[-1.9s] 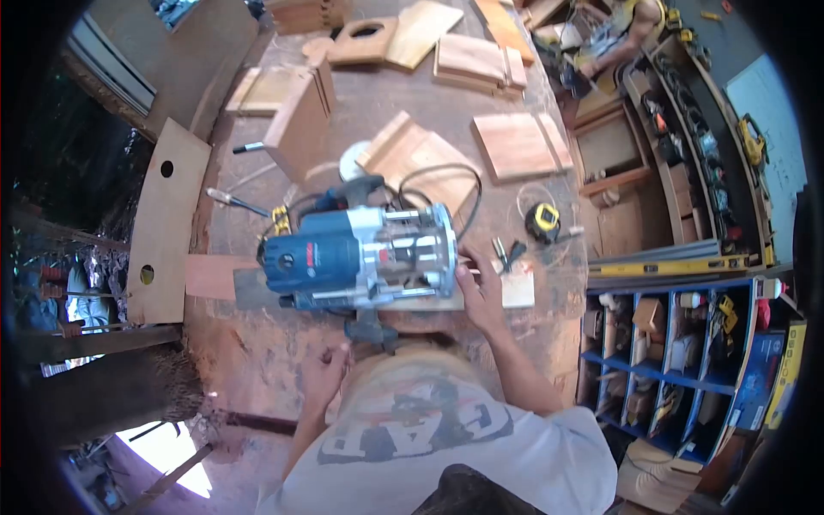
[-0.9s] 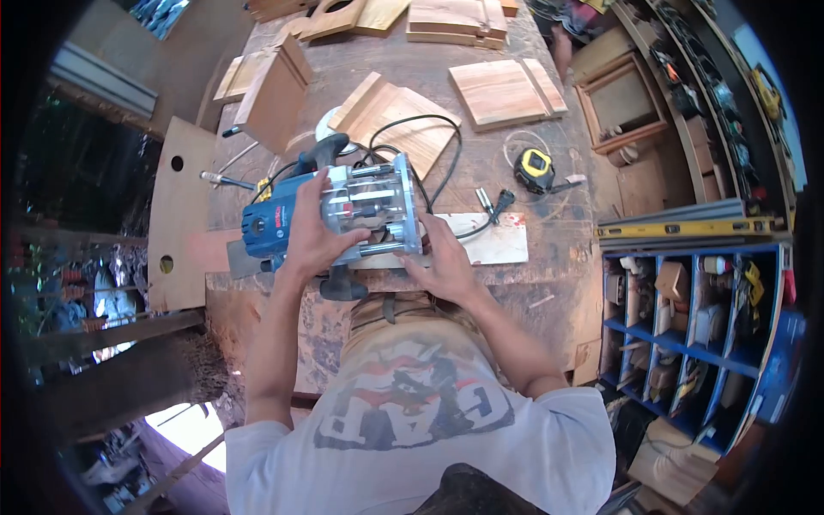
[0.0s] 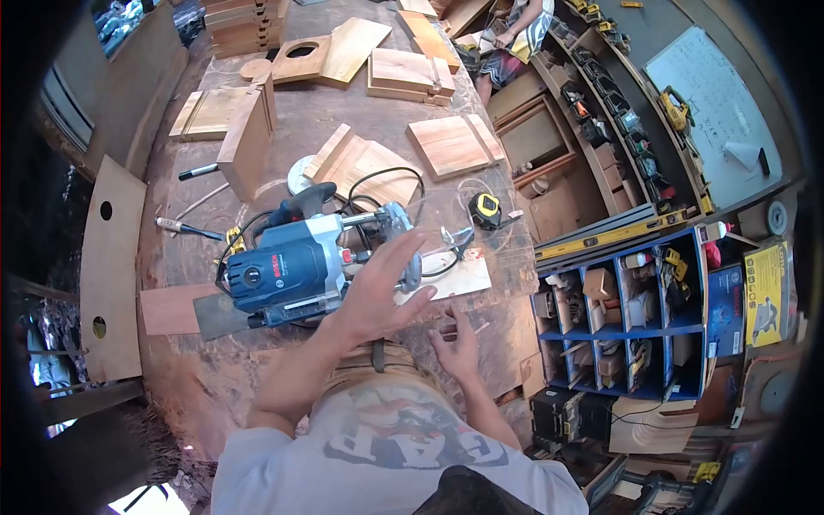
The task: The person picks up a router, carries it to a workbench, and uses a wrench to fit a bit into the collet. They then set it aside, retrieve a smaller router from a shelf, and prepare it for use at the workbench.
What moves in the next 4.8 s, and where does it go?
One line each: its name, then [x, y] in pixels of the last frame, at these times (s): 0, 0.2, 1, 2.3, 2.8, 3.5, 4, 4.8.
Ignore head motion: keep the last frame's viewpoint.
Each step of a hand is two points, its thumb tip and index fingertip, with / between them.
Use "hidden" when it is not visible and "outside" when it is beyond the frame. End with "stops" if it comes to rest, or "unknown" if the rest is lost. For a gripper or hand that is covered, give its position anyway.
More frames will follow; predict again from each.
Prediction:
black open-end wrench: hidden hidden hidden [550, 83] [571, 119] [432, 230] [368, 223] [379, 263]
left hand: [429, 291]/[420, 236] [373, 286]/[362, 247] [355, 285]/[350, 260] [352, 256]/[345, 251] [355, 254]/[351, 245] [348, 255]/[324, 190] [343, 263]/[352, 204] [344, 261]/[345, 212]
right hand: [432, 335]/[452, 304] [430, 340]/[449, 311] [434, 321]/[444, 301] [556, 76]/[546, 71] [587, 126]/[564, 110] [391, 236]/[390, 223] [355, 217]/[358, 210] [370, 253]/[371, 257]

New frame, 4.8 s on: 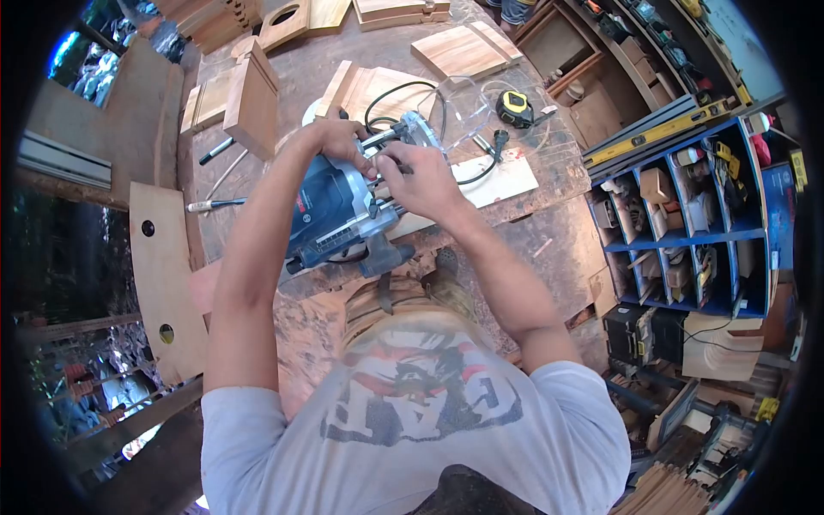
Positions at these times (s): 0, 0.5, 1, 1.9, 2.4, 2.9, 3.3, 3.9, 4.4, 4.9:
black open-end wrench: [397, 167] [405, 187] [418, 204] [383, 147] [382, 159] [391, 168] [373, 139] [386, 163] [408, 203] [392, 151]
right hand: [384, 158]/[388, 164] [402, 197]/[399, 191] [422, 227]/[416, 215] [352, 104]/[355, 113] [378, 143]/[379, 150] [385, 165]/[383, 163] [350, 108]/[363, 122] [382, 155]/[382, 158] [411, 224]/[406, 204] [358, 126]/[362, 127]

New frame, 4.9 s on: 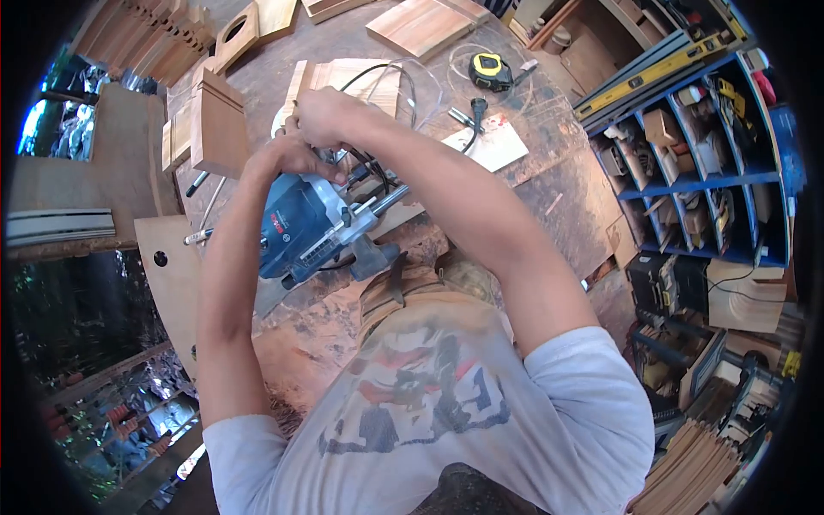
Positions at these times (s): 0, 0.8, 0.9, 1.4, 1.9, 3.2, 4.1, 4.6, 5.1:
black open-end wrench: [354, 152] [349, 150] [344, 150] [334, 137] [323, 147] [340, 191] [345, 173] [366, 172] [356, 173]
left hand: [336, 186]/[328, 148] [336, 183]/[325, 138] [337, 183]/[327, 131] [334, 189]/[322, 139] stops
right hand: [311, 136]/[319, 134] [294, 128]/[311, 123] [297, 123]/[314, 126] [323, 131]/[337, 129] [304, 122]/[318, 120] [337, 220]/[356, 231] [340, 196]/[350, 166] [366, 184]/[374, 176] [358, 188]/[359, 175]

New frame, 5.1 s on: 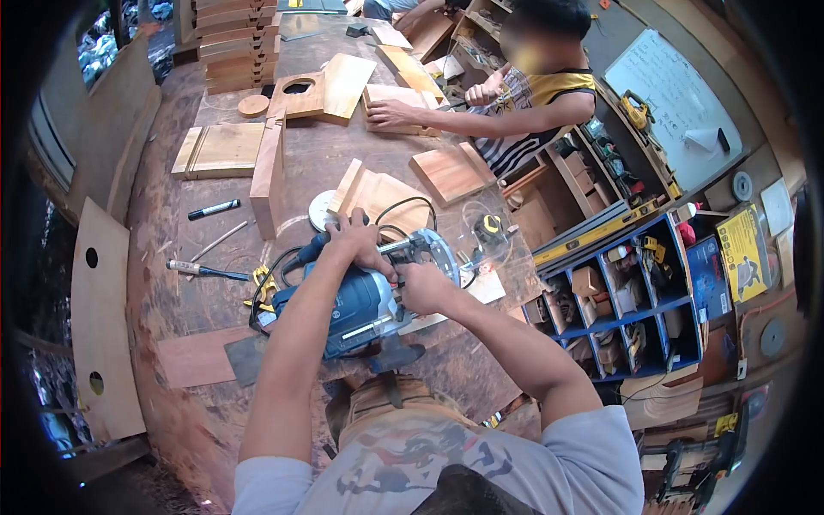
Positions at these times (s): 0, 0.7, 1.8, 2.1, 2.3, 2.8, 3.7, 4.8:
black open-end wrench: [404, 279] [406, 250] [421, 261] [424, 268] [428, 278] [431, 299] [430, 302] [439, 254]
right hand: [406, 292]/[402, 282] [400, 173]/[386, 182] [441, 222]/[421, 235] [437, 242]/[426, 265] [443, 285]/[440, 299] [441, 352]/[445, 347] [442, 329]/[436, 320] [440, 230]/[437, 221]

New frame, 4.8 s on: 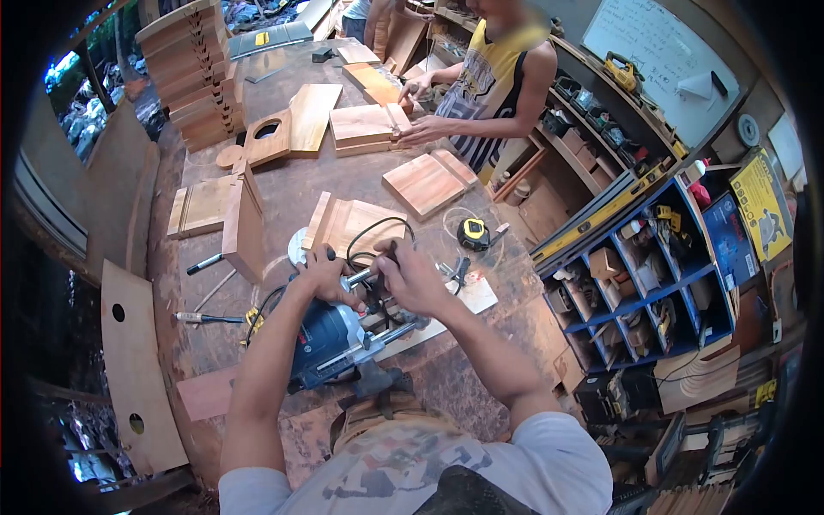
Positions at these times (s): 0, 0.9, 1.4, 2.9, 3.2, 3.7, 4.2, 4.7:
black open-end wrench: [386, 283] [361, 266] hidden hidden [387, 281] [363, 260] [361, 277] [401, 332]
right hand: [382, 260]/[381, 251] [353, 239]/[352, 239] [328, 262]/[339, 251] [419, 311]/[418, 291] [373, 243]/[368, 237] [339, 234]/[342, 244] [344, 251]/[344, 250] [415, 364]/[404, 361]

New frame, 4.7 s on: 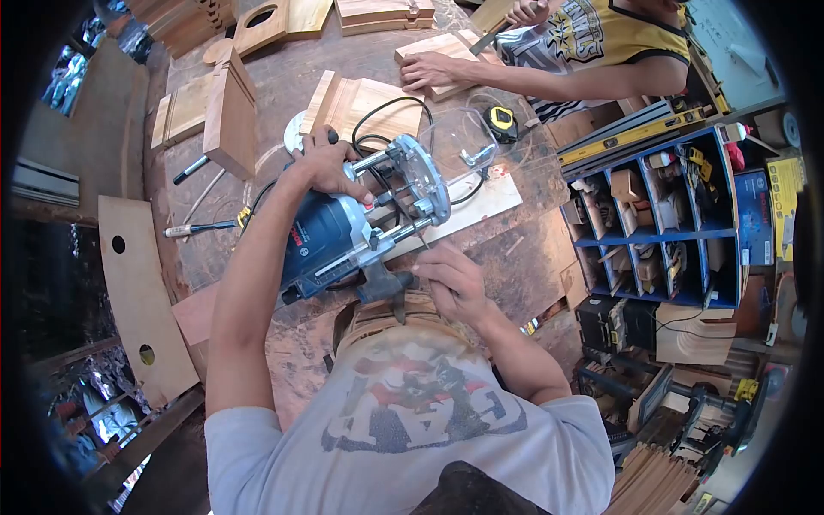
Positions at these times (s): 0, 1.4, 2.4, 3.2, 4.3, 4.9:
black open-end wrench: [416, 232] [442, 268] [450, 222] [451, 205] [513, 167] [524, 168]
dark-tipped router bit: hidden [399, 196] hidden [440, 157] [441, 141] [441, 141]
right hand: [431, 273]/[419, 269] [395, 231]/[389, 224] [425, 181]/[431, 189] [427, 175]/[428, 177] [536, 151]/[536, 154] [472, 153]/[470, 149]

